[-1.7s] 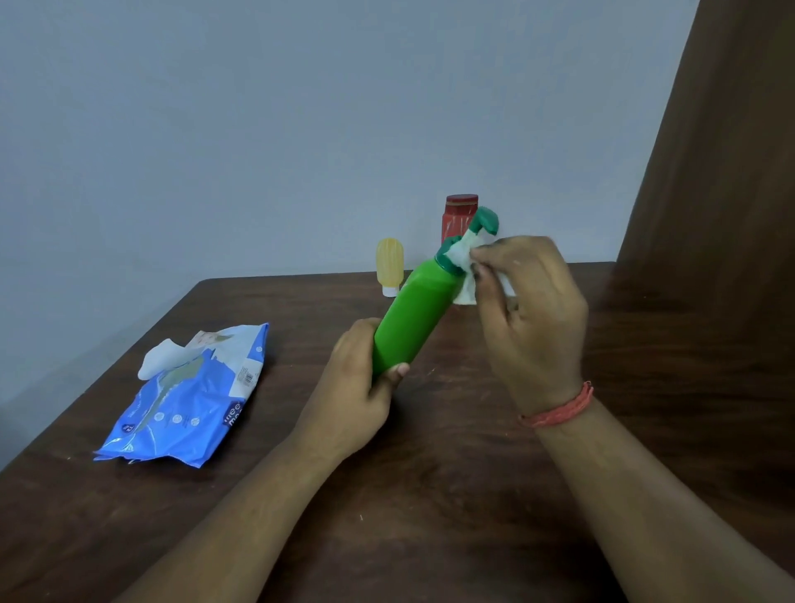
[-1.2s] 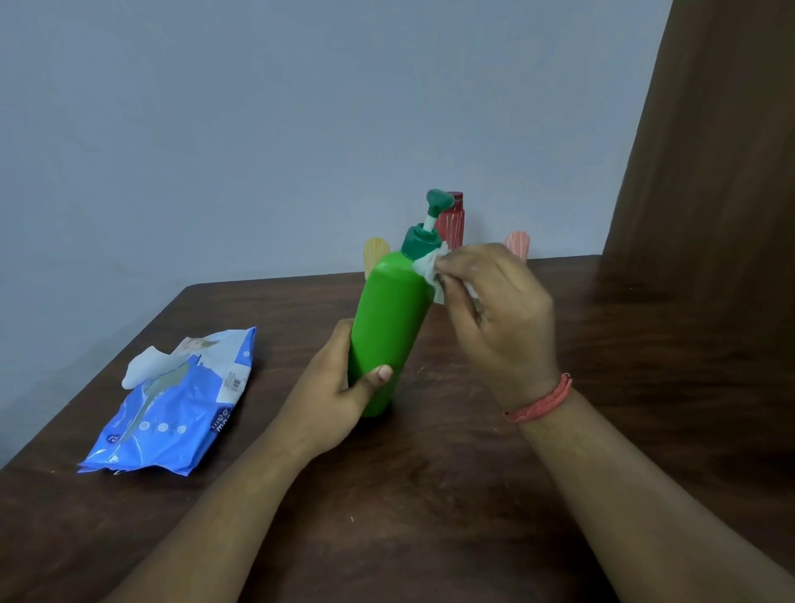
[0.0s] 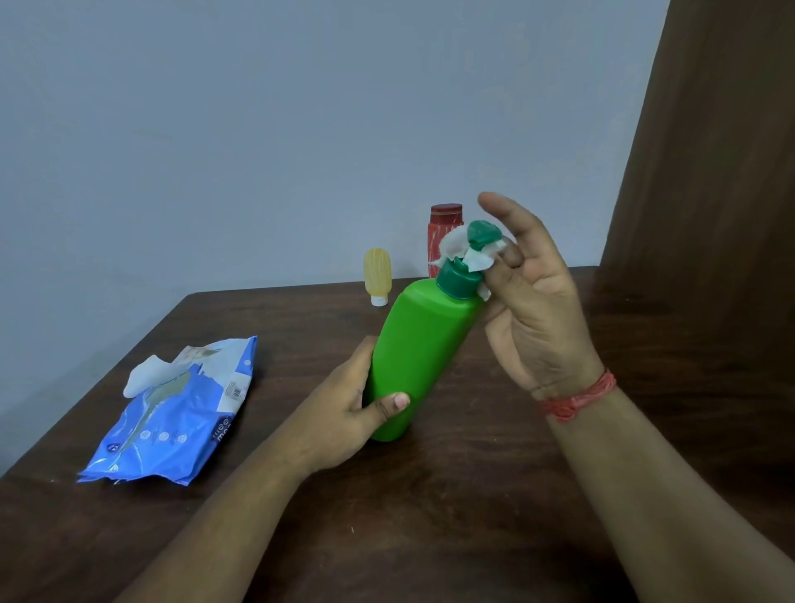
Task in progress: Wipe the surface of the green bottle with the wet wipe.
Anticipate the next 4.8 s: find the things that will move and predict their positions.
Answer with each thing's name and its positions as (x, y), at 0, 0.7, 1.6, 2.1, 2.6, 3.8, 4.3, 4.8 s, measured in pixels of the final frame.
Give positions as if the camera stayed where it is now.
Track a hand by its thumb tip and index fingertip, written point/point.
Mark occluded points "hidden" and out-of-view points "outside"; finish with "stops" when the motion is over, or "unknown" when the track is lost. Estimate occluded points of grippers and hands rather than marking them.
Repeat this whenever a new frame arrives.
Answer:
green pump bottle: (420, 338) (385, 335) (395, 328) (397, 338) (360, 326) (308, 335) (323, 311) (393, 335)
white wet wipe: (470, 251) (436, 275) (454, 285) (436, 287) (387, 345) (363, 358) (387, 350) (437, 295)
left hand: (415, 391)/(417, 335) (381, 374)/(382, 327) (387, 375)/(384, 329) (395, 389)/(391, 328) (375, 360)/(367, 330) (301, 324)/(327, 321) (341, 328)/(336, 318) (390, 380)/(385, 333)
right hand: (474, 256)/(479, 202) (463, 271)/(447, 260) (458, 271)/(440, 252) (456, 276)/(443, 268) (401, 339)/(394, 335) (381, 351)/(379, 357) (396, 344)/(393, 345) (443, 285)/(445, 274)

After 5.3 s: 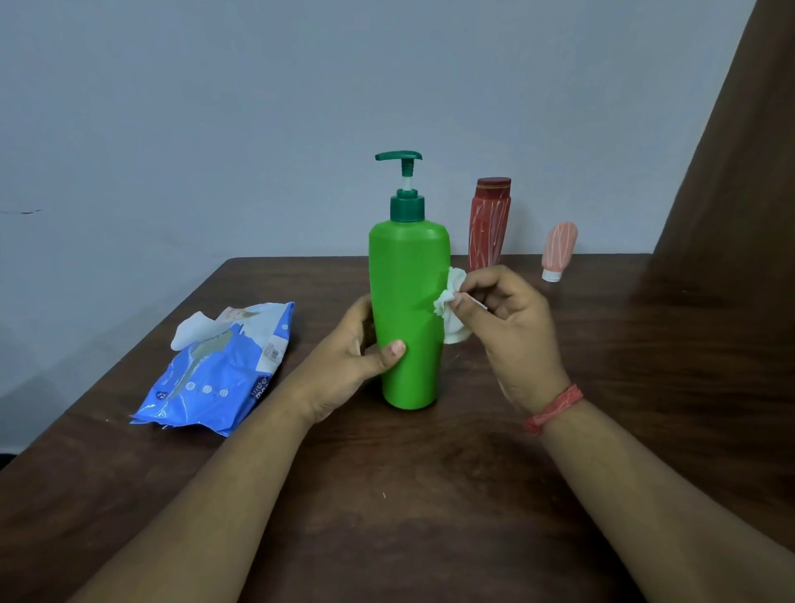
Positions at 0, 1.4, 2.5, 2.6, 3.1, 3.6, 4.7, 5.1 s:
green pump bottle: (409, 298) (354, 292) (409, 306) (406, 305) (404, 305) (412, 307) (392, 302) (374, 301)
white wet wipe: (452, 306) (431, 315) (440, 271) (432, 277) (427, 290) (457, 252) (413, 293) (385, 346)
left hand: (410, 347)/(397, 299) (315, 265)/(343, 260) (417, 314)/(409, 292) (411, 315)/(407, 291) (410, 311)/(405, 291) (411, 319)/(411, 292) (390, 305)/(394, 290) (371, 301)/(381, 292)
right hand: (451, 298)/(459, 291) (436, 303)/(436, 288) (459, 275)/(452, 266) (451, 283)/(443, 275) (448, 294)/(438, 284) (476, 261)/(470, 248) (430, 303)/(423, 297) (404, 343)/(398, 345)

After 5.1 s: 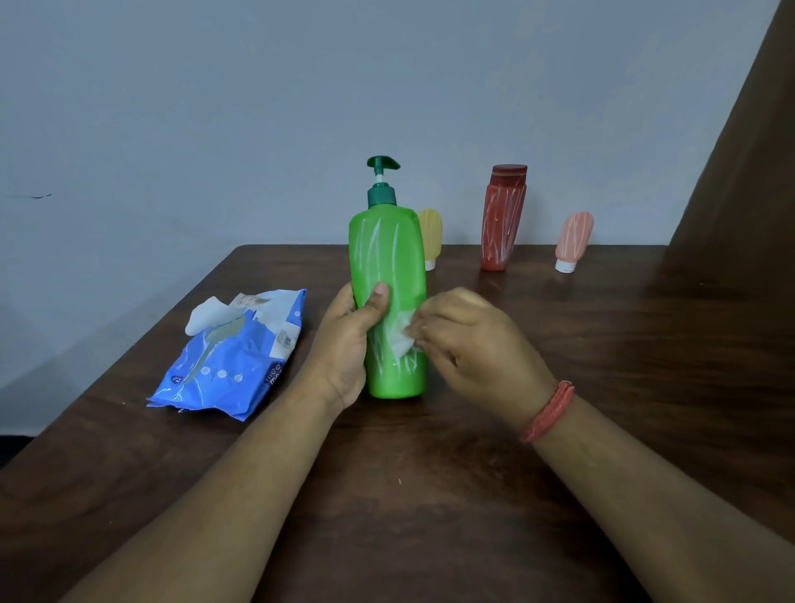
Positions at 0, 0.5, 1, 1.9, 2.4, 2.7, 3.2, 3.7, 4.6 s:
green pump bottle: (389, 288) (373, 289) (363, 292) (391, 285) (389, 285) (387, 286) (407, 288) (423, 290) (436, 294)
white wet wipe: (401, 333) (406, 336) (408, 349) (388, 347) (382, 379) (386, 363) (421, 314) (441, 295) (448, 279)
left hand: (387, 288)/(396, 279) (368, 284)/(375, 283) (361, 283)/(365, 284) (388, 285)/(387, 276) (385, 284)/(387, 277) (385, 283)/(385, 276) (403, 291)/(407, 277) (428, 297)/(418, 277) (448, 346)/(432, 287)
right hand: (420, 331)/(414, 332) (415, 341)/(410, 338) (416, 350)/(410, 348) (407, 339)/(408, 341) (397, 363)/(399, 366) (402, 357)/(407, 361) (433, 315)/(432, 313) (456, 291)/(451, 292) (476, 270)/(468, 271)

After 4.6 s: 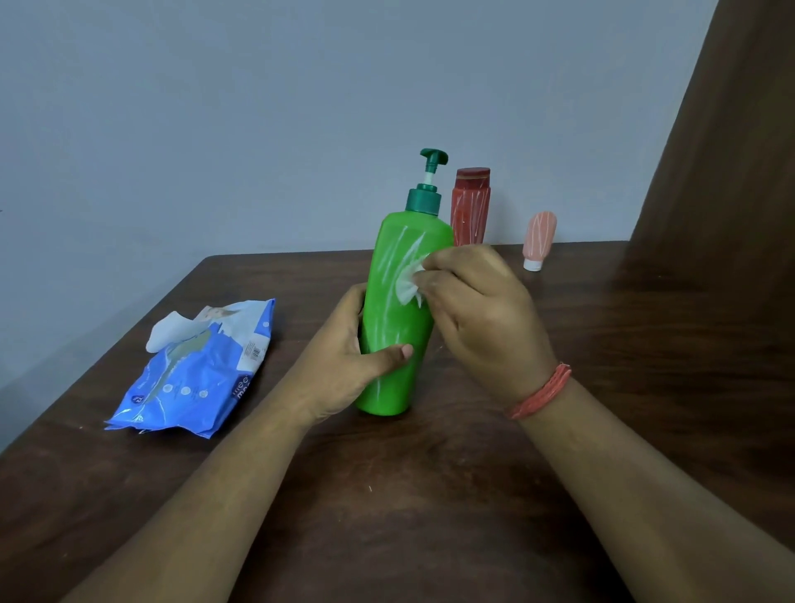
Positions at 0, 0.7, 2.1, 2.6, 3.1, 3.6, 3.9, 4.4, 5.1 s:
green pump bottle: (401, 298) (412, 299) (420, 292) (415, 292) (410, 291) (399, 288) (391, 287) (400, 293) (400, 301)
white wet wipe: (410, 283) (437, 260) (411, 277) (418, 286) (413, 294) (413, 313) (400, 327) (424, 302) (399, 306)
left hand: (414, 350)/(397, 292) (420, 351)/(406, 292) (423, 345)/(413, 294) (417, 343)/(405, 289) (414, 341)/(400, 289) (407, 338)/(390, 287) (407, 335)/(384, 283) (372, 301)/(390, 292) (402, 311)/(394, 294)
right hand: (437, 274)/(430, 275) (456, 260)/(449, 253) (437, 266)/(437, 271) (439, 275)/(436, 278) (432, 286)/(431, 295) (425, 303)/(426, 305) (412, 318)/(415, 317) (431, 295)/(429, 293) (414, 301)/(410, 294)

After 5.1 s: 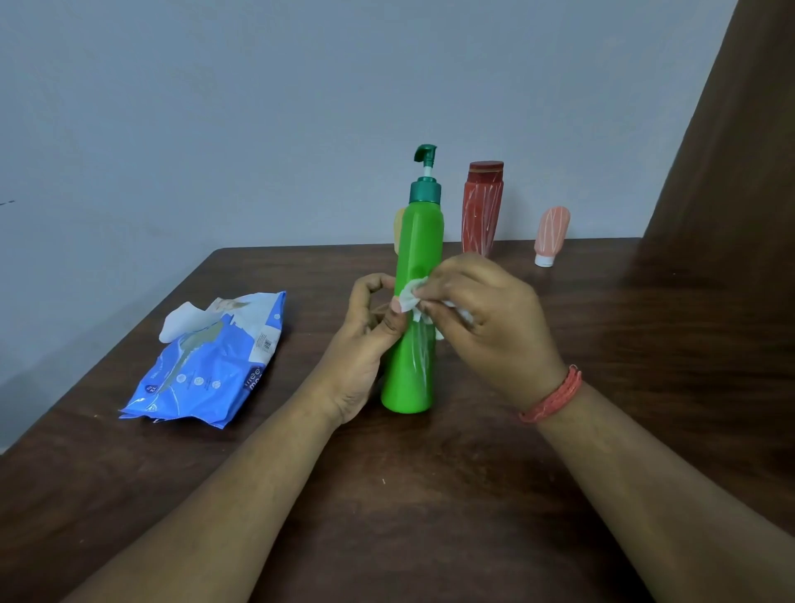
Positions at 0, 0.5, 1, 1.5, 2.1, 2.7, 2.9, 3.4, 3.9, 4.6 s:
green pump bottle: (415, 293) (397, 288) (380, 286) (372, 290) (381, 291) (402, 292) (388, 290) (359, 278) (405, 295) (439, 302)
white wet wipe: (414, 298) (400, 331) (391, 346) (385, 371) (398, 340) (395, 321) (392, 334) (395, 338) (431, 293) (499, 263)
left hand: (418, 303)/(409, 287) (393, 289)/(388, 288) (375, 287)/(372, 286) (350, 282)/(361, 293) (353, 285)/(368, 290) (376, 288)/(388, 294) (360, 285)/(376, 292) (317, 279)/(379, 283) (376, 291)/(398, 291) (450, 346)/(424, 287)
right hand: (429, 294)/(425, 287) (402, 326)/(401, 324) (396, 343)/(398, 342) (387, 368)/(386, 368) (398, 337)/(399, 337) (408, 319)/(406, 319) (400, 330)/(398, 331) (401, 326)/(398, 329) (443, 285)/(439, 282) (499, 237)/(502, 221)

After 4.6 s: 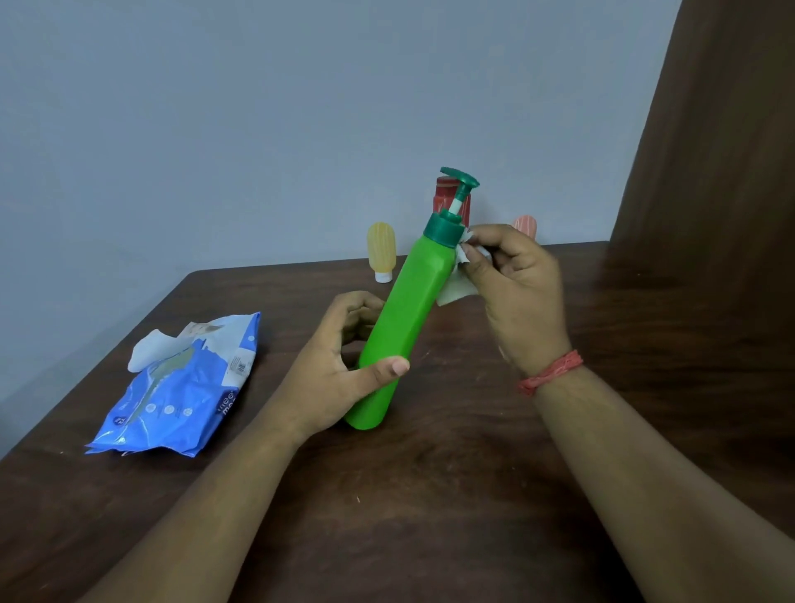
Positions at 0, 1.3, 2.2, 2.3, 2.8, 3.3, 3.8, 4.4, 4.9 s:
green pump bottle: (402, 318) (400, 295) (373, 290) (376, 288) (364, 298) (304, 297) (327, 296) (299, 295) (322, 295)
white wet wipe: (461, 276) (462, 262) (423, 297) (421, 300) (379, 328) (348, 369) (349, 358) (353, 376) (377, 379)
left hand: (414, 361)/(389, 304) (403, 349)/(373, 293) (387, 342)/(348, 291) (391, 341)/(351, 290) (363, 309)/(360, 299) (273, 294)/(334, 295) (291, 301)/(353, 296) (266, 302)/(319, 289) (288, 298)/(334, 299)
right hand: (460, 251)/(460, 236) (465, 242)/(466, 233) (433, 279)/(427, 276) (434, 279)/(426, 276) (389, 321)/(380, 318) (356, 361)/(348, 362) (366, 346)/(356, 354) (357, 363)/(354, 367) (372, 365)/(367, 363)

